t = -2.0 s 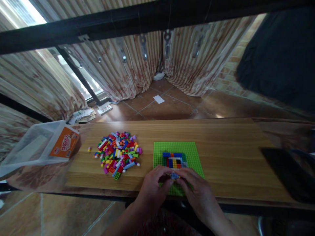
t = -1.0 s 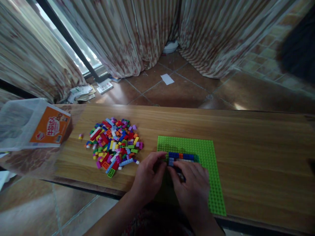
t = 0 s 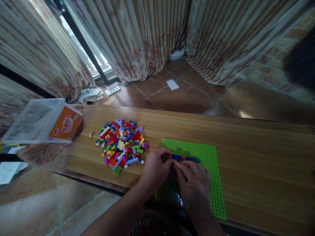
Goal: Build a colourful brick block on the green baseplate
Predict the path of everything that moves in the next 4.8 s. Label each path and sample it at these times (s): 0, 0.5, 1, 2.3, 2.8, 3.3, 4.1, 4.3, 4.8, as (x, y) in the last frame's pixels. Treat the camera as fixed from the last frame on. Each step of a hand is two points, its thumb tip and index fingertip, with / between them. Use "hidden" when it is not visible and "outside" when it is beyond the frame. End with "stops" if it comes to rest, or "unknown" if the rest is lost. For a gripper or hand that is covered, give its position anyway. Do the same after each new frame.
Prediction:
small purple brick: hidden hidden hidden (144, 146) (144, 156) (160, 178) (191, 171) (182, 166) (179, 163)
small magenta brick: hidden hidden hidden hidden (148, 157) (160, 184) hidden hidden hidden
left hand: (171, 161)/(173, 157) (168, 156)/(172, 154) (185, 185)/(178, 159) (129, 184)/(135, 180) (137, 179)/(141, 175) (158, 191)/(163, 182) (155, 172)/(161, 167) (153, 165)/(158, 162) (160, 167)/(166, 159)
right hand: (176, 168)/(174, 164) (193, 174)/(187, 166) (209, 182)/(205, 175) (144, 148)/(143, 143) (143, 161)/(143, 155) (161, 185)/(159, 173) (192, 175)/(189, 167) (182, 170)/(178, 161) (181, 168)/(182, 158)

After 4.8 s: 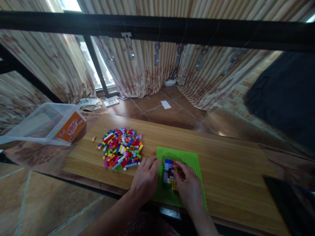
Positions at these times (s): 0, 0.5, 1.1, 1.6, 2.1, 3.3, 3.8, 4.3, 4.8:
long light blue brick: (131, 165) (131, 165) (131, 165) (131, 165) (131, 165) hidden (129, 167) (132, 165) (182, 170)
left hand: (156, 169)/(162, 162) (162, 177)/(170, 164) (165, 175)/(170, 164) (158, 163)/(162, 157) (165, 162)/(166, 163) (136, 169)/(139, 168) (113, 177)/(117, 172) (116, 174)/(119, 169) (128, 172)/(130, 169)
right hand: (173, 169)/(174, 162) (172, 167)/(171, 167) (171, 167)/(170, 170) (181, 162)/(179, 163) (173, 160)/(171, 161) (191, 167)/(187, 163) (134, 170)/(130, 168) (136, 167)/(134, 168) (186, 177)/(184, 171)

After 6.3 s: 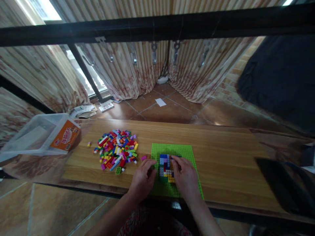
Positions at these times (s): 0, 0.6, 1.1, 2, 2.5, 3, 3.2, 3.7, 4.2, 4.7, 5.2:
long light blue brick: (169, 160) (168, 160) (168, 161) hidden hidden hidden (167, 154) stops
red brick: hidden hidden hidden hidden hidden hidden hidden hidden (126, 155) (164, 168) (169, 174)
white brick: hidden hidden hidden hidden hidden hidden hidden hidden (124, 155) (161, 167) (166, 171)
left hand: (154, 170)/(158, 164) (155, 171)/(159, 165) (156, 172)/(159, 165) (176, 173)/(169, 153) (174, 178)/(169, 156) (169, 173)/(165, 152) (119, 148)/(118, 135) (104, 145)/(106, 140) (125, 160)/(126, 152) (166, 176)/(166, 171) (169, 178)/(167, 177)
right hand: (173, 161)/(170, 158) (169, 162)/(168, 157) (173, 162)/(172, 155) (178, 168)/(178, 160) (178, 169)/(177, 158) (177, 168)/(178, 160) (177, 169)/(178, 160) (176, 168)/(178, 160) (177, 170)/(177, 161) (163, 182)/(164, 168) (167, 183)/(166, 176)

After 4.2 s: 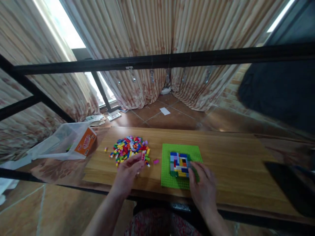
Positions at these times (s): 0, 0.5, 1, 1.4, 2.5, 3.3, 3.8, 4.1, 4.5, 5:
red brick: (144, 157) (178, 168) (182, 174) (185, 176) (188, 154) (181, 154) stops
white brick: (142, 157) (175, 168) (180, 171) (174, 168) (159, 168) stops
left hand: (144, 160)/(143, 154) (182, 175)/(180, 171) (184, 177)/(181, 177) (178, 172)/(176, 175) (160, 171)/(161, 172) stops
right hand: (190, 171)/(189, 163) (178, 181)/(178, 169) (182, 181)/(180, 175) (187, 180)/(184, 170) (191, 155)/(188, 156) (185, 154)/(181, 154) (187, 155)/(181, 156) (187, 155)/(182, 156) (185, 154)/(181, 154) (184, 154)/(180, 153)

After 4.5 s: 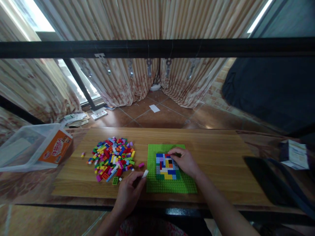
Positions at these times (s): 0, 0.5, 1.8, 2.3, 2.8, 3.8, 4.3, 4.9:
white brick: (145, 174) (145, 173) (146, 174) (148, 173) (172, 175) (169, 157) stops
left hand: (146, 178)/(147, 177) (146, 178)/(147, 177) (146, 179)/(147, 177) (147, 177)/(150, 174) (170, 176)/(174, 177) (164, 153)/(168, 152) stops
right hand: (171, 155)/(167, 155) (171, 155)/(167, 155) (165, 154)/(165, 156) (178, 151)/(173, 150) (177, 177)/(171, 173) (175, 156)/(173, 156) (175, 154)/(174, 154) (173, 154)/(172, 155)

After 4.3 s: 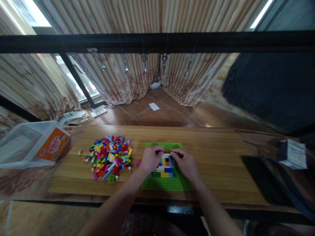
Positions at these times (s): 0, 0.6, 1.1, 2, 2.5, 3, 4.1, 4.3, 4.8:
lime green square brick: (112, 178) (112, 178) hidden hidden hidden hidden (166, 160) (164, 160) (163, 161)
left hand: (161, 152)/(166, 152) (161, 152)/(166, 151) (123, 172)/(127, 168) (111, 185)/(114, 178) (111, 186)/(113, 179) (114, 185)/(115, 177) (140, 181)/(142, 174) stops
right hand: (171, 153)/(170, 152) (170, 152)/(169, 153) (185, 156)/(182, 154) (118, 181)/(113, 178) (128, 160)/(127, 157) (129, 161)/(127, 160) (170, 162)/(166, 161) (167, 159)/(161, 157) (168, 165)/(164, 158)

